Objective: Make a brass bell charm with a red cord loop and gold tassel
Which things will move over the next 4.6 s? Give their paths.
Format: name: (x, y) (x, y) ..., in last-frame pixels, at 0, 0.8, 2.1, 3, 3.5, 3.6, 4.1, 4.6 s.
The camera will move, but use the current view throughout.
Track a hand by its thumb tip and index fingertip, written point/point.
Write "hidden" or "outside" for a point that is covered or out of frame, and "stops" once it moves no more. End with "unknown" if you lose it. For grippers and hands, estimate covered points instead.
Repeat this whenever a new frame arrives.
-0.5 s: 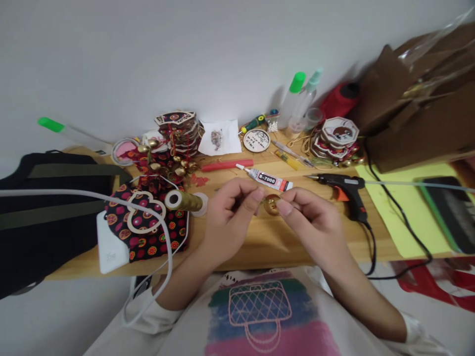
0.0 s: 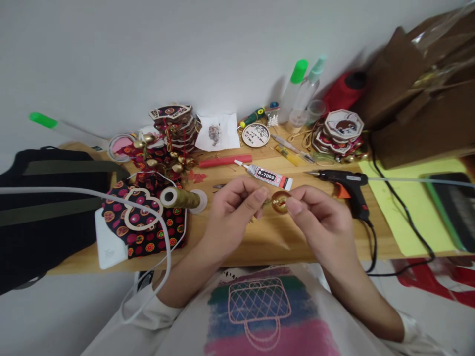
brass bell with red cord and gold tassel: (280, 202) (256, 220) (263, 233) (272, 227) (272, 229) (272, 229) (273, 229) (272, 216)
left hand: (268, 190)/(264, 202) (255, 216)/(249, 225) (265, 218)/(263, 225) (263, 221)/(263, 226) (265, 219)/(263, 224) (267, 218)/(263, 224) (264, 219)/(264, 224) (261, 217)/(264, 218)
right hand: (281, 202)/(289, 215) (283, 205)/(280, 199) (258, 226)/(261, 224) (277, 216)/(280, 220) (276, 216)/(277, 224) (278, 217)/(278, 226) (278, 215)/(276, 221) (273, 202)/(274, 208)

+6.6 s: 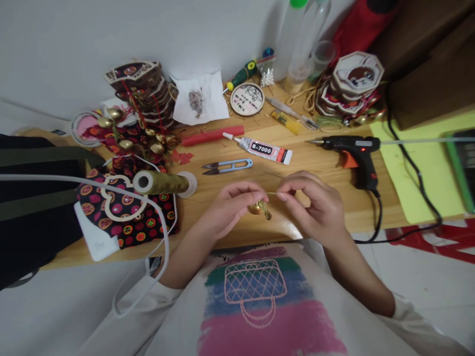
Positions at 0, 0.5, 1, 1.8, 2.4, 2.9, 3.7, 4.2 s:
brass bell with red cord and gold tassel: (256, 207) (258, 211) (264, 208) (262, 212) (254, 205) (256, 204) (267, 208) (270, 213)
left hand: (267, 196)/(265, 201) (269, 200)/(266, 206) (263, 197)/(269, 187) (268, 209)/(264, 175) (263, 198)/(257, 174) (262, 195)/(258, 181) (270, 210)/(276, 202) (277, 219)/(274, 212)
right hand: (280, 195)/(278, 199) (273, 202)/(272, 199) (275, 200)/(274, 201) (275, 201)/(274, 203) (274, 203)/(273, 205) (275, 201)/(272, 203) (281, 199)/(280, 201) (282, 203)/(281, 207)

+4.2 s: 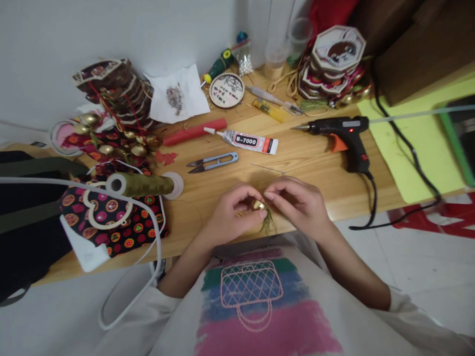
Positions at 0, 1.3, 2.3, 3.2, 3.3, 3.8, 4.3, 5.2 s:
brass bell with red cord and gold tassel: (258, 206) (266, 211) (269, 209) (273, 205) (271, 205) (265, 210) (273, 206) (273, 204)
left hand: (265, 212)/(262, 204) (266, 206)/(266, 203) (275, 215)/(277, 208) (279, 212)/(270, 198) (278, 212)/(268, 197) (280, 211)/(274, 203) (282, 212)/(278, 203) (280, 201)/(277, 201)
right hand: (268, 195)/(268, 199) (279, 206)/(274, 207) (281, 202)/(277, 206) (280, 192)/(281, 194) (277, 192)/(279, 194) (274, 192)/(277, 193) (281, 194)/(286, 195) (288, 192)/(286, 194)

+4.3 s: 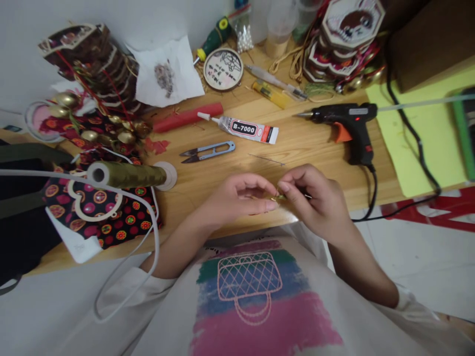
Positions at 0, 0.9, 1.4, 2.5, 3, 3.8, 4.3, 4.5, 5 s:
brass bell with red cord and gold tassel: (270, 200) (271, 197) (268, 189) (261, 187) (263, 185) (258, 187) (261, 189) stops
left hand: (280, 206)/(276, 196) (278, 194)/(275, 194) (273, 186)/(272, 186) (261, 182)/(262, 185) (266, 180)/(266, 185) (262, 184)/(266, 192) (265, 187)/(269, 194) stops
right hand: (280, 187)/(285, 188) (287, 185)/(285, 187) (285, 188)/(281, 189) (269, 184)/(268, 187) (276, 179)/(275, 184) (277, 183)/(277, 191) (281, 190)/(275, 192) (281, 190)/(274, 194) (280, 191)/(274, 196)

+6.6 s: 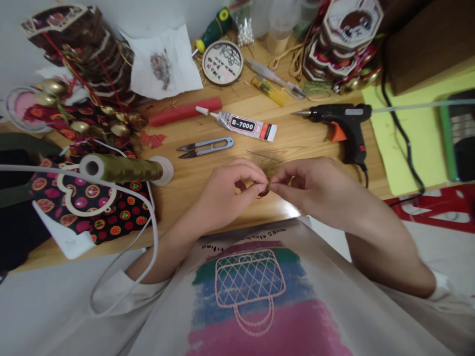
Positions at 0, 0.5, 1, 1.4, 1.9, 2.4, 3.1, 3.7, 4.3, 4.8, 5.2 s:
brass bell with red cord and gold tassel: (260, 189) (261, 189) (253, 182) (220, 199) (212, 186) (234, 175) (237, 174) (238, 173) (239, 174) (241, 174) (243, 172)
long thin metal needle: (265, 156) (265, 156) (265, 156) hidden hidden hidden (250, 175) (252, 177) (252, 175) (249, 170) (248, 163)
left hand: (264, 186)/(268, 195) (262, 186)/(266, 191) (251, 177)/(256, 181) (220, 195)/(223, 199) (211, 180)/(216, 185) (232, 170)/(237, 175) (235, 169)/(242, 174) (238, 169)/(243, 175) (237, 170)/(243, 175) (238, 170)/(245, 175) (243, 167)/(248, 173)
right hand: (272, 185)/(270, 194) (273, 185)/(271, 193) (281, 153)/(281, 154) (263, 154)/(266, 156) (268, 164)/(269, 167) (252, 190)/(255, 190) (255, 185)/(261, 186) (252, 183)/(260, 187) (253, 179)/(260, 184) (251, 176)/(257, 182) (250, 174)/(256, 180)

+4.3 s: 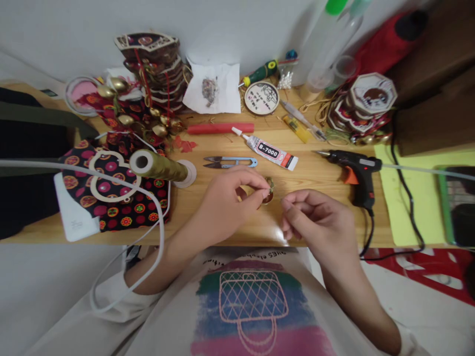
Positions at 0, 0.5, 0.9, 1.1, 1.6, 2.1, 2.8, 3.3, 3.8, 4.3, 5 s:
brass bell with red cord and gold tassel: (266, 195) (268, 195) (270, 194) (271, 195) (275, 201) (272, 202) (271, 202) (267, 203) (267, 203) stops
long thin metal needle: (280, 199) (277, 194) (278, 187) (277, 188) (280, 197) (280, 196) (284, 205) (280, 213) (279, 208) (274, 207) (272, 207)
left hand: (265, 191)/(270, 196) (266, 191)/(272, 197) (271, 190)/(275, 195) (270, 191)/(275, 196) (276, 198)/(277, 205) (274, 197)/(274, 203) (272, 198)/(276, 203) (269, 200)/(271, 208) (266, 200)/(269, 206) (263, 200)/(267, 205) (261, 202)/(265, 205)
right hand: (280, 202)/(282, 208) (278, 199)/(280, 205) (278, 197)/(280, 203) (278, 198)/(280, 206) (282, 205)/(284, 209) (283, 206)/(286, 211) (288, 212)/(290, 216) (281, 212)/(284, 217) (279, 212)/(280, 219) (273, 211)/(276, 219) (271, 214)/(275, 219)

